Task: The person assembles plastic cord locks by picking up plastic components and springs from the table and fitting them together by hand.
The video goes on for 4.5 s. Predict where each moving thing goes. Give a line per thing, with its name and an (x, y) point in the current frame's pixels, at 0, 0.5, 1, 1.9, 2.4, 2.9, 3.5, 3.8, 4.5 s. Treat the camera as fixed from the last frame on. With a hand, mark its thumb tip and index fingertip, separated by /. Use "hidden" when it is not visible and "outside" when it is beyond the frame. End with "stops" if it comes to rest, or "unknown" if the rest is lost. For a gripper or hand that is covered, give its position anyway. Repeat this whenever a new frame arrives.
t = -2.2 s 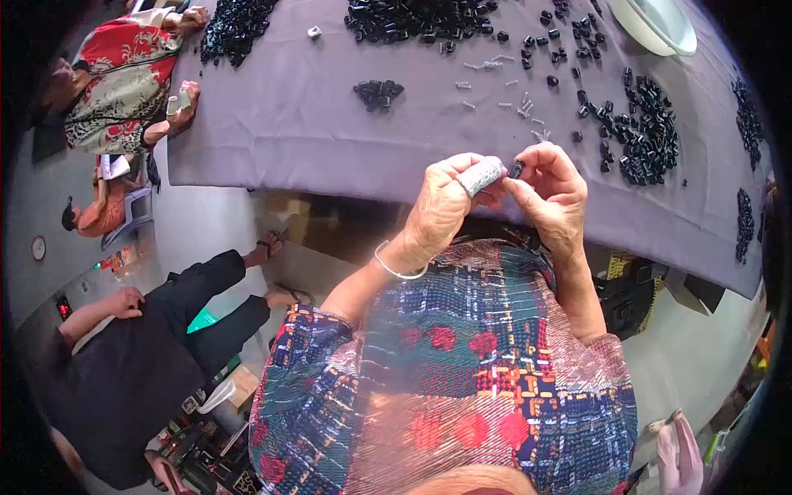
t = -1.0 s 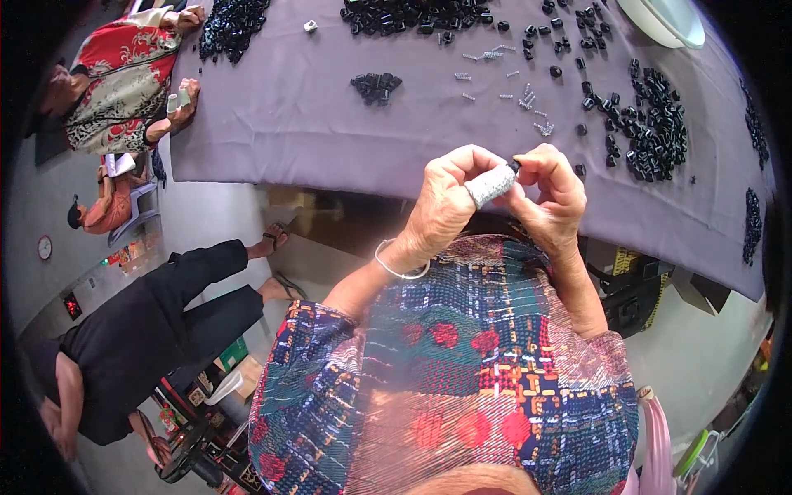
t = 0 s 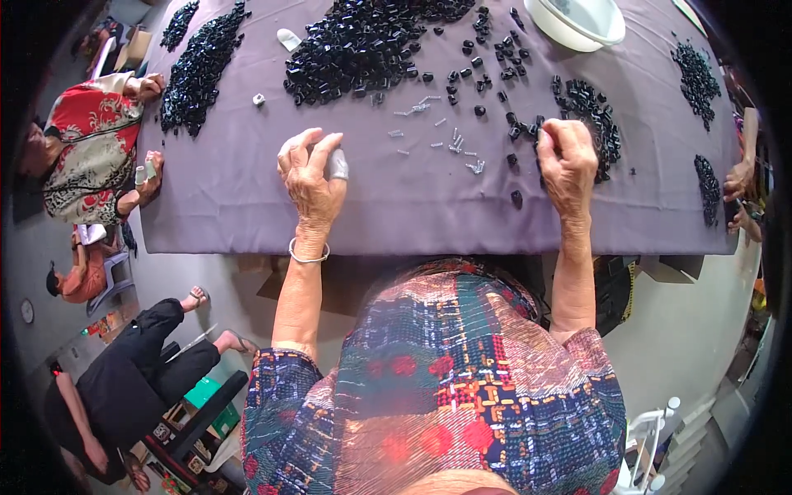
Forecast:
small metal spring: hidden hidden hidden hidden hidden hidden hidden (450, 163) (428, 179)
left hand: (333, 154)/(335, 137) (309, 163)/(311, 150) (336, 172)/(319, 163) (435, 215)/(434, 203) (437, 214)/(435, 204) (435, 214)/(435, 204) (432, 210)/(431, 199) (418, 194)/(414, 179) (422, 191)/(421, 176)
right hand: (548, 131)/(549, 123) (569, 150)/(571, 143) (556, 129)/(557, 115) (483, 180)/(481, 169) (472, 170)/(469, 160) (482, 171)/(478, 160) (461, 159)/(461, 152) (457, 167)/(453, 153) (436, 182)/(436, 152)

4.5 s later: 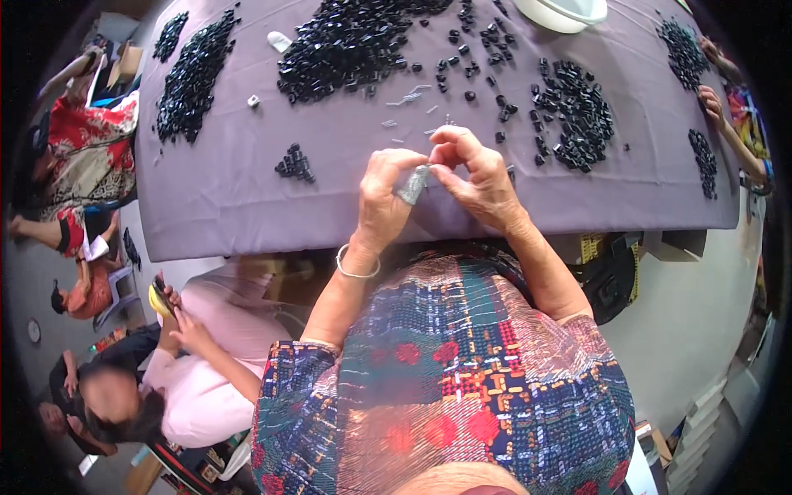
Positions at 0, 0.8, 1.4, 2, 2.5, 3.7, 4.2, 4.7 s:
small black plastic piece: hidden hidden hidden (475, 185) (554, 164) hidden hidden hidden
black cord lock plunger: hidden hidden hidden hidden hidden (540, 123) (453, 199) (446, 208)
left hand: (422, 177)/(419, 163) (412, 152)/(406, 140) (431, 198)/(432, 189) (453, 202)/(449, 193) (444, 204)/(443, 195) (433, 194)/(433, 184) (449, 207)/(448, 202) (436, 213)/(441, 210)
right hand: (435, 168)/(433, 138) (503, 148)/(500, 136) (499, 178)/(511, 168) (474, 192)/(473, 179) (556, 169)/(559, 161) (546, 128)/(547, 121) (456, 206)/(453, 204) (451, 216)/(451, 208)

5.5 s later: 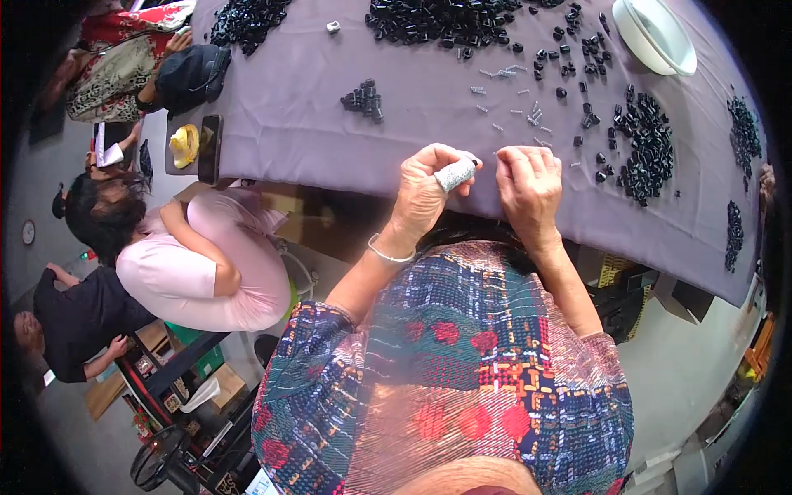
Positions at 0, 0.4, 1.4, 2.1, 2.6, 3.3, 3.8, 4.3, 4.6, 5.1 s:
small metal spring: (496, 153) (499, 171) (500, 170) hidden hidden hidden hidden hidden (504, 166) (510, 159)
black cord lock plunger: (475, 162) (491, 169) hidden hidden hidden hidden hidden (495, 168) (499, 166) (502, 159)
black cord lock housing: hidden hidden hidden hidden hidden (599, 158) (575, 143) (564, 153) (555, 161) (529, 160)
left hand: (461, 164)/(462, 160) (484, 172)/(482, 167) (494, 170)/(490, 171) (499, 169)/(499, 167) (485, 174)/(489, 169) (480, 167)/(489, 163) (486, 169)/(495, 163) (486, 170)/(494, 164) (489, 169)/(495, 162) (492, 160)/(495, 156)
right hand: (502, 162)/(504, 153) (507, 176)/(506, 169) (509, 173)/(508, 170) (513, 171)/(514, 167) (501, 176)/(501, 170) (603, 163)/(606, 154) (576, 151)/(583, 137) (560, 164)/(564, 137) (552, 167)/(549, 150) (532, 165)/(533, 150)

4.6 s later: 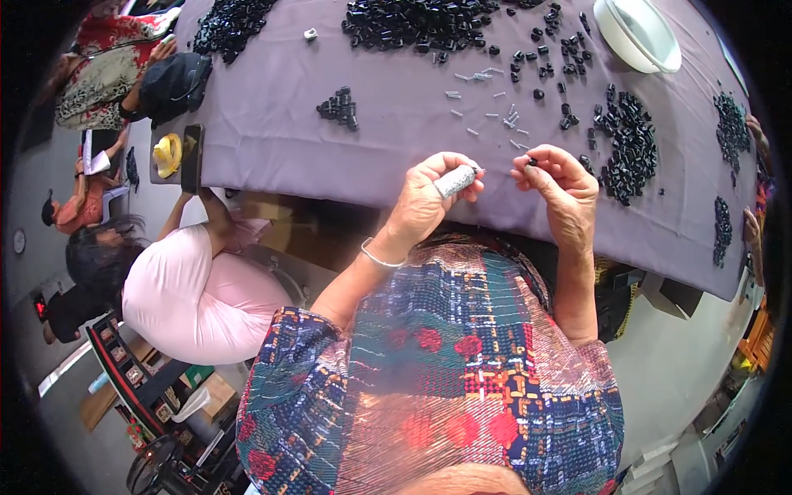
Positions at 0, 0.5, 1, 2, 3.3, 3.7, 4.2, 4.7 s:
black cord lock housing: (532, 162) (505, 162) (497, 161) (490, 173) (500, 174) (498, 183) hidden hidden
left hand: (465, 173)/(472, 165) (467, 164)/(471, 159) (470, 167)/(472, 163) (476, 177)/(478, 176) (480, 170)/(494, 171) (485, 175)/(495, 178) (480, 184)/(477, 189) (452, 171)/(455, 177)
right hand: (529, 168)/(526, 151) (508, 167)/(509, 153) (503, 168)/(505, 153) (498, 179)/(496, 165) (499, 187)/(504, 160) (492, 197)/(494, 170) (482, 201)/(489, 183) (493, 190)/(494, 170)

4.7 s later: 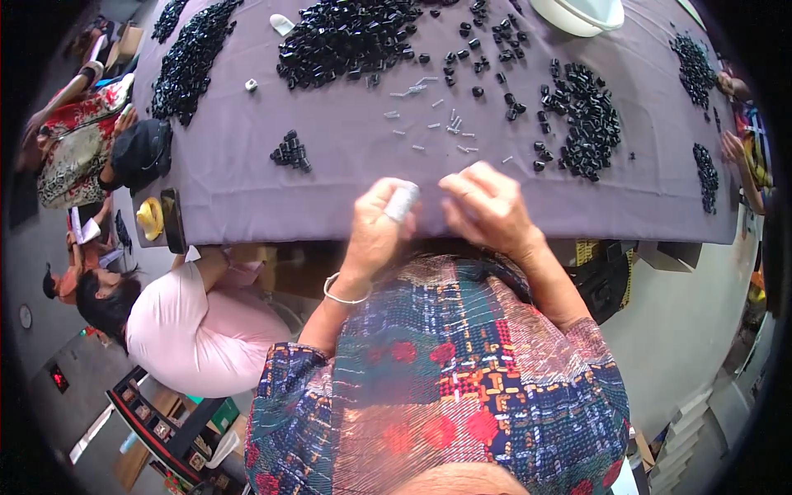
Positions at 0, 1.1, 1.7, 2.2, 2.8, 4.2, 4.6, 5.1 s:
black cord lock plunger: hidden hidden hidden (455, 177) (431, 186) (443, 194) (443, 192) (436, 190)
small metal spring: (507, 160) (507, 160) (507, 160) (507, 160) (507, 160) (446, 195) (446, 193) (435, 193)
left hand: (409, 190)/(414, 195) (361, 166)/(356, 158) (428, 199)/(429, 191) (448, 190)/(445, 169) (422, 192)/(428, 183) (438, 201)/(441, 195) (436, 198)/(439, 190) (428, 197)/(434, 195)
right hand: (451, 201)/(447, 181) (575, 128)/(577, 119) (549, 103)/(551, 99) (463, 178)/(463, 169) (525, 160)/(525, 148) (455, 202)/(455, 190) (454, 193)/(452, 186) (444, 195)/(443, 186)

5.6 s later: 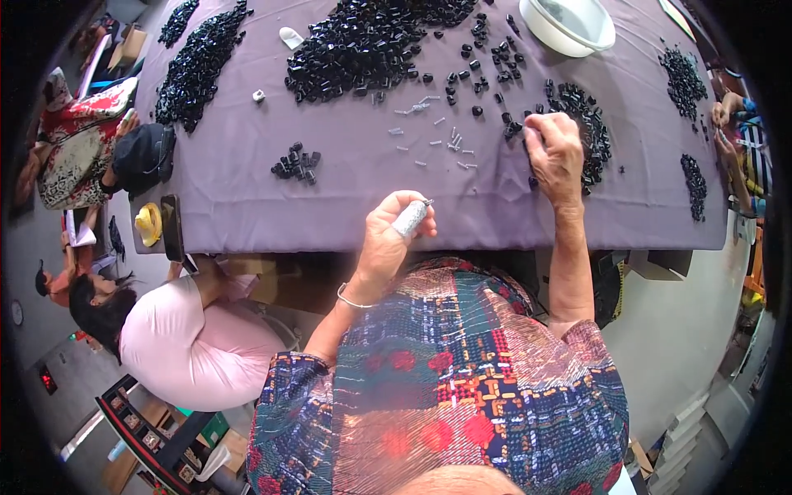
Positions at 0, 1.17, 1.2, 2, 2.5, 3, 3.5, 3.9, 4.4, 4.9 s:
black cord lock housing: hidden (461, 194) (460, 193) (443, 199) (443, 205) (446, 210) hidden hidden hidden hidden
left hand: (416, 207)/(422, 203) (427, 203)/(431, 199) (428, 203)/(431, 199) (434, 207)/(436, 203) (428, 216)/(434, 212) (432, 211)/(443, 211) (436, 212)/(443, 220) (438, 214)/(440, 224) (437, 217)/(432, 222) (406, 206)/(406, 208)
right hand: (530, 129)/(531, 120) (463, 199)/(464, 188) (462, 199)/(464, 189) (452, 205)/(450, 193) (445, 217)/(442, 197) (451, 223)/(445, 198) (446, 229)/(446, 206) (444, 230)/(446, 211) (442, 229)/(448, 217) (480, 190)/(486, 179)

